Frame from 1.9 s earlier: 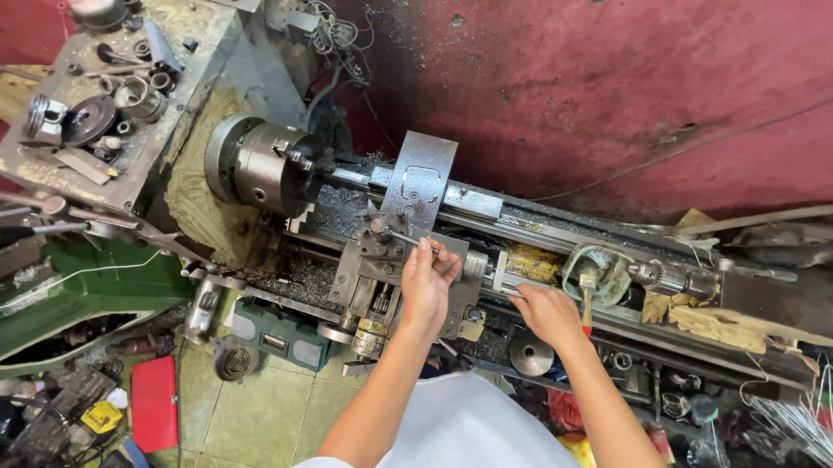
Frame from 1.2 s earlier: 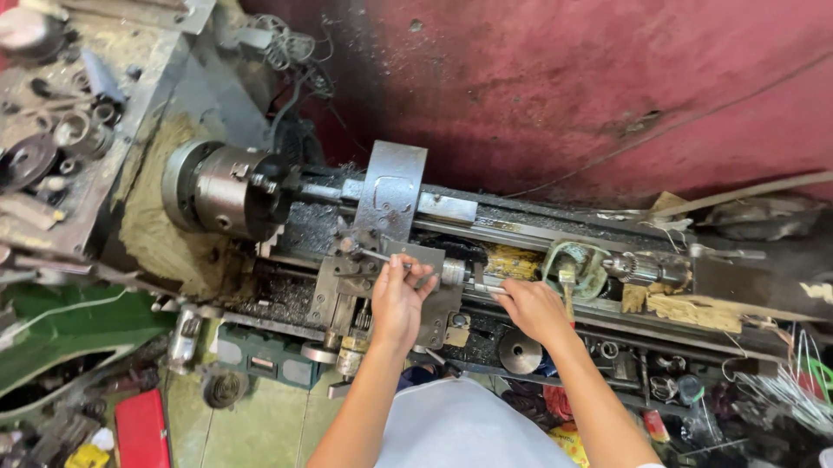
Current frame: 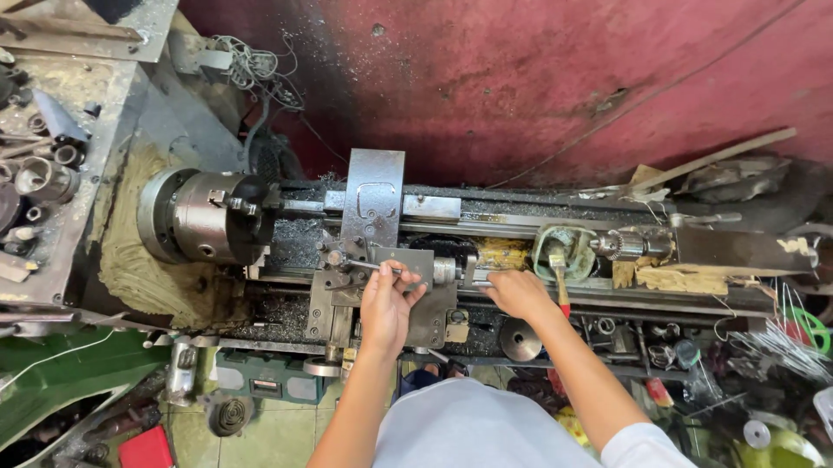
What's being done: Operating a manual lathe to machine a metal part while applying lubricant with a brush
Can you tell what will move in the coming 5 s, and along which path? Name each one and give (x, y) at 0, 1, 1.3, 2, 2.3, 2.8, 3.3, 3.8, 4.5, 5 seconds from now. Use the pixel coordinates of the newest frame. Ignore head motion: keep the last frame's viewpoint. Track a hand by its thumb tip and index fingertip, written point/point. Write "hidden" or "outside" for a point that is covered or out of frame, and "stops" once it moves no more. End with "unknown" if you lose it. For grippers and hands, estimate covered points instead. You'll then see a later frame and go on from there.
red-tipped wooden paintbrush: (561, 282) (561, 282) (566, 287) (590, 285) (565, 262) (500, 209) (522, 204) (525, 206) (543, 196) (513, 205)
left hand: (381, 264)/(398, 267) (381, 264)/(399, 268) (380, 265)/(397, 268) (381, 264)/(397, 265) (380, 265)/(396, 267) (380, 265)/(396, 267) (380, 266)/(396, 268) (379, 267)/(395, 270) (379, 267)/(396, 267) (326, 336)/(328, 334)
right hand: (488, 291)/(495, 291) (515, 279)/(526, 256) (562, 306)/(586, 302) (594, 291)/(594, 288) (575, 270)/(573, 265) (505, 203)/(505, 204) (528, 197)/(529, 204) (529, 198)/(532, 204) (537, 196)/(541, 205) (522, 195)/(524, 202)

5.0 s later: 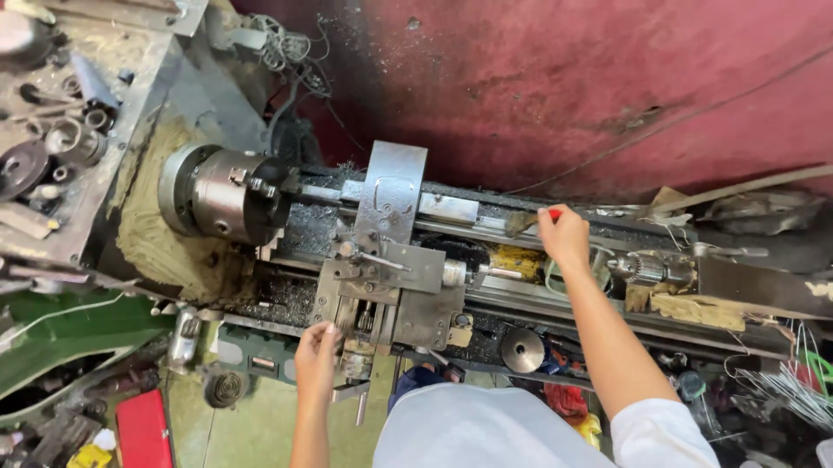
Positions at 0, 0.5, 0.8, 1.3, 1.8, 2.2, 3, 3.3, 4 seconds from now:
red-tipped wooden paintbrush: (534, 218) (538, 221) (535, 219) (537, 210) (462, 200) (459, 197) (495, 202) (442, 196) (466, 197)
left hand: (331, 329)/(333, 326) (342, 373)/(316, 372) (355, 386)/(341, 384) (353, 393)/(350, 388) (362, 396)/(347, 387) (363, 398)/(347, 387) (367, 396)/(352, 387) stops
right hand: (544, 208)/(544, 216) (548, 211)/(550, 219) (540, 212)/(543, 217) (552, 205)/(547, 210) (474, 189)/(470, 195) (471, 186)/(470, 193) (503, 195)/(504, 199) (452, 190)/(450, 191) (473, 192)/(473, 195)

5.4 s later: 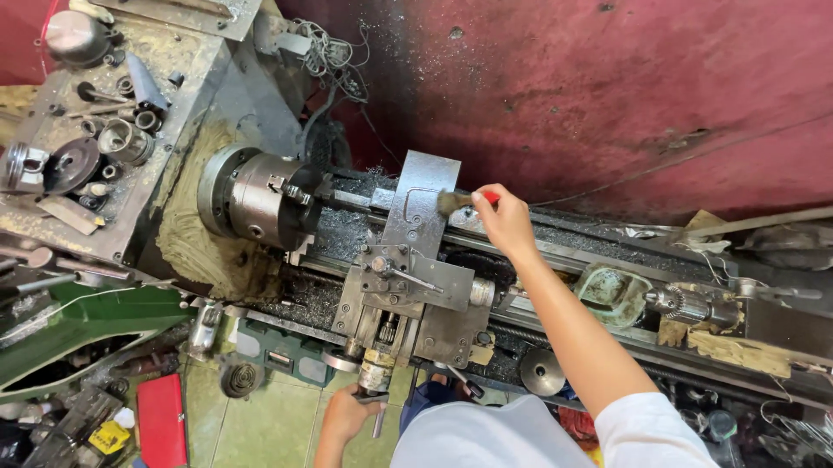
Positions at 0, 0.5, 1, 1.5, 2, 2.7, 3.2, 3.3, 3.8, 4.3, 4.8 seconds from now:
red-tipped wooden paintbrush: (467, 200) (457, 199) (445, 198) (435, 203) (425, 214) (425, 197) (418, 193) (430, 179) (438, 182) (455, 200) (455, 201)
right hand: (478, 195)/(475, 198) (464, 193)/(465, 194) (453, 191)/(453, 197) (443, 196)/(443, 198) (431, 207)/(431, 208) (434, 188)/(437, 193) (425, 185)/(425, 189) (440, 173)/(440, 175) (447, 174)/(445, 177) (462, 189)/(463, 193) (464, 188)/(465, 194)

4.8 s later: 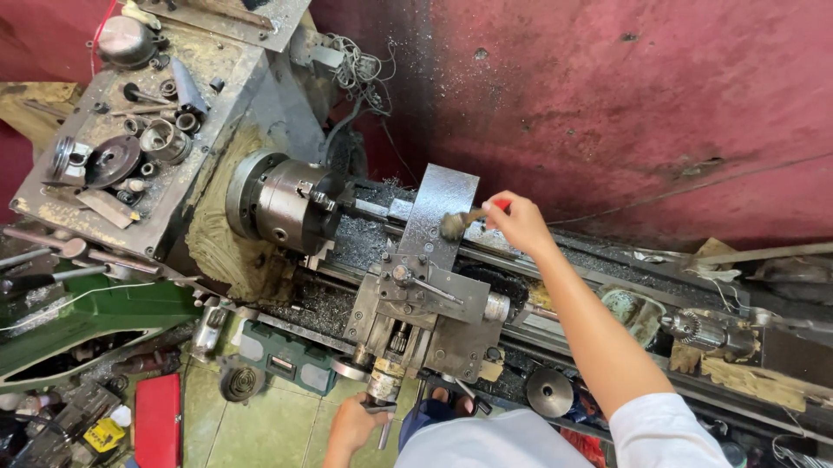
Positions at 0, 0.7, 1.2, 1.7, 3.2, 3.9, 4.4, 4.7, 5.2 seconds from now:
red-tipped wooden paintbrush: (475, 216) (496, 220) (498, 230) (500, 231) (485, 243) (476, 246) (482, 268) (499, 275) (530, 290)
right hand: (485, 204)/(485, 210) (508, 215)/(506, 218) (509, 227)/(508, 229) (507, 227)/(504, 231) (493, 236)/(493, 241) (487, 236)/(486, 243) (497, 255)/(492, 259) (517, 264)/(511, 270) (547, 283)/(540, 286)

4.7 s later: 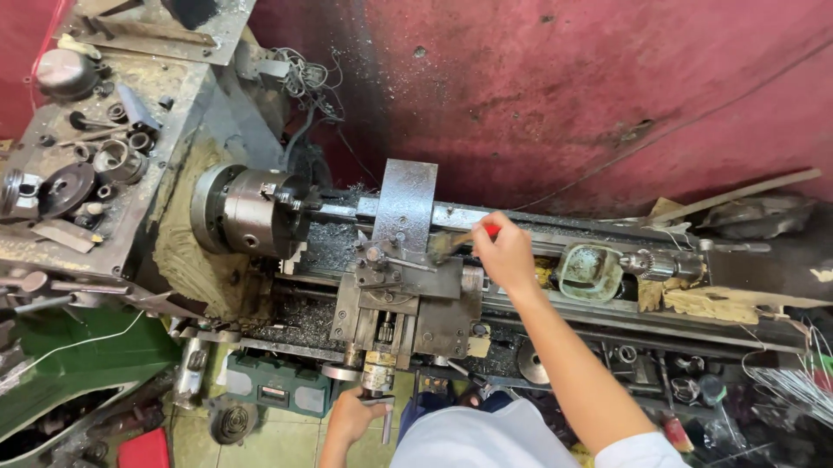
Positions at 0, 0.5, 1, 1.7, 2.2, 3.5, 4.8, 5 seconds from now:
red-tipped wooden paintbrush: (462, 238) (493, 248) (599, 292) (595, 294) (595, 304) (597, 307) (589, 303) (587, 304)
left hand: (390, 407)/(379, 397) (392, 403)/(374, 393) (388, 403)/(373, 395) (391, 405)/(357, 389) (392, 410)/(362, 392) (377, 418)/(363, 400) (387, 426)/(387, 428) (393, 417)/(379, 425)
right hand: (477, 226)/(473, 234) (509, 240)/(503, 245) (609, 306)/(607, 304) (593, 304)/(599, 312) (600, 326)/(618, 330) (623, 311)/(649, 295) (591, 329)/(588, 327) (588, 329)/(587, 327)

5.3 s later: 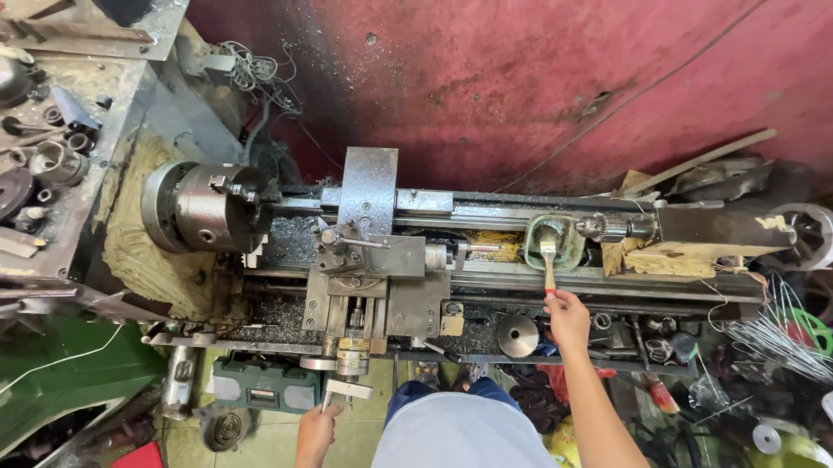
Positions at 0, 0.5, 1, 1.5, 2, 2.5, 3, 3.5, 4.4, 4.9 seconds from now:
left hand: (339, 410)/(331, 420) (376, 414)/(374, 431) (377, 401)/(377, 416) (356, 403)/(357, 410) (338, 405)/(338, 410) (352, 409)/(338, 424) (378, 411)/(363, 417) (369, 395)/(364, 412) unknown

